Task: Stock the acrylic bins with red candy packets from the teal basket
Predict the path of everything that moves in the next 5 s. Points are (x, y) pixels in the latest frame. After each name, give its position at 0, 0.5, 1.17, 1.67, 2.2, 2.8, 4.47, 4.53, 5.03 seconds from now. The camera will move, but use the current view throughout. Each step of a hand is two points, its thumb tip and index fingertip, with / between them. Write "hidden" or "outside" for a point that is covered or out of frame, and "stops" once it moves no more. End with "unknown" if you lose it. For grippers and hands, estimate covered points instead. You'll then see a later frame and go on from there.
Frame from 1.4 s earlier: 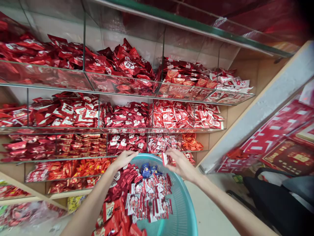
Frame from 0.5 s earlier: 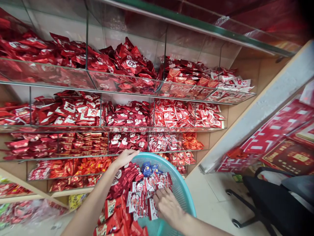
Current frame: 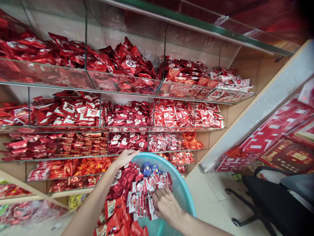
teal plastic basket: (146, 202) (147, 200) (148, 196) (148, 196) (148, 197) (148, 198) (148, 197) stops
right hand: (155, 212)/(154, 199) (159, 166)/(160, 164) (169, 141)/(174, 141) (170, 140)/(173, 144) (170, 141)/(173, 145) unknown

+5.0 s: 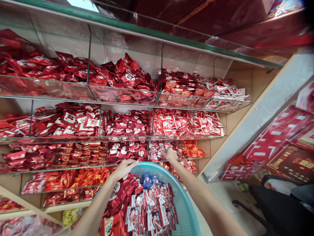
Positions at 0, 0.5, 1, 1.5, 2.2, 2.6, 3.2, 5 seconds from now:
teal plastic basket: (147, 210) (147, 212) (148, 212) (147, 212) (147, 217) (147, 217) (146, 216) (147, 213)
red and white candy packet: hidden hidden hidden (166, 156) (160, 212) (158, 216) (152, 220) hidden
right hand: (162, 152)/(165, 153) (164, 148)/(165, 149) (164, 151)/(166, 156) (166, 151)/(166, 154) (167, 209)/(171, 210) (164, 211)/(170, 215) (158, 227)/(154, 213) (165, 150)/(164, 151)

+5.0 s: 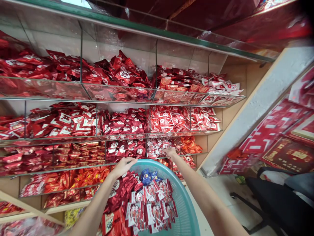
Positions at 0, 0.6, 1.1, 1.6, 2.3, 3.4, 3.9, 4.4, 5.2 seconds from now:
red and white candy packet: hidden hidden hidden (166, 150) (167, 206) (170, 208) hidden hidden hidden
right hand: (163, 147)/(163, 148) (163, 148)/(163, 149) (162, 147)/(162, 148) (165, 145)/(165, 148) (170, 196)/(172, 203) (168, 230)/(165, 231) unknown

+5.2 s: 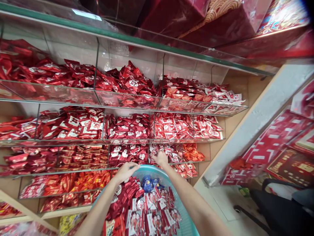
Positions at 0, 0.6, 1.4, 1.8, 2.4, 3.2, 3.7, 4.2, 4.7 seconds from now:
teal plastic basket: (145, 213) (146, 218) (146, 224) (145, 222) (146, 218) (146, 217) (146, 220) stops
red and white candy packet: hidden (160, 159) (156, 217) (156, 218) hidden hidden hidden hidden hidden
red and white candy packet: hidden hidden hidden hidden hidden (154, 160) (163, 166) (175, 218) (169, 217)
right hand: (151, 154)/(157, 154) (157, 159)/(161, 162) (161, 229)/(156, 210) (161, 229)/(155, 208) (157, 160)/(160, 158) (153, 158)/(155, 159) (164, 161)/(166, 168) (178, 200)/(183, 207) (173, 228)/(171, 218)

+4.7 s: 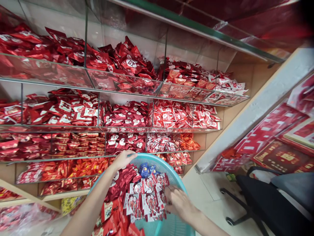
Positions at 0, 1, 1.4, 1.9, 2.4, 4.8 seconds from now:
teal plastic basket: (141, 203) (141, 196) (143, 199) (142, 202) (142, 203) (143, 200)
red and white candy packet: hidden hidden (155, 146) (152, 185) (151, 198) hidden
right hand: (167, 207)/(166, 199) (150, 147)/(153, 141) (155, 147)/(156, 144) (156, 189)/(152, 178) (156, 206)/(150, 193) (154, 148)/(157, 147)

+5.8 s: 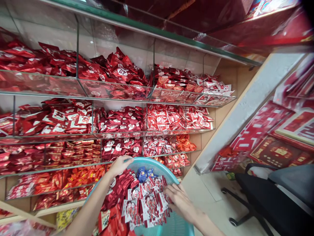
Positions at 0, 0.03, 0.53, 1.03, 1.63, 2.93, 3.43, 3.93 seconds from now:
red and white candy packet: hidden hidden hidden hidden (167, 148) (137, 190) (130, 198) (130, 199)
right hand: (170, 203)/(164, 198) (169, 203)/(165, 197) (169, 183)/(168, 178) unknown

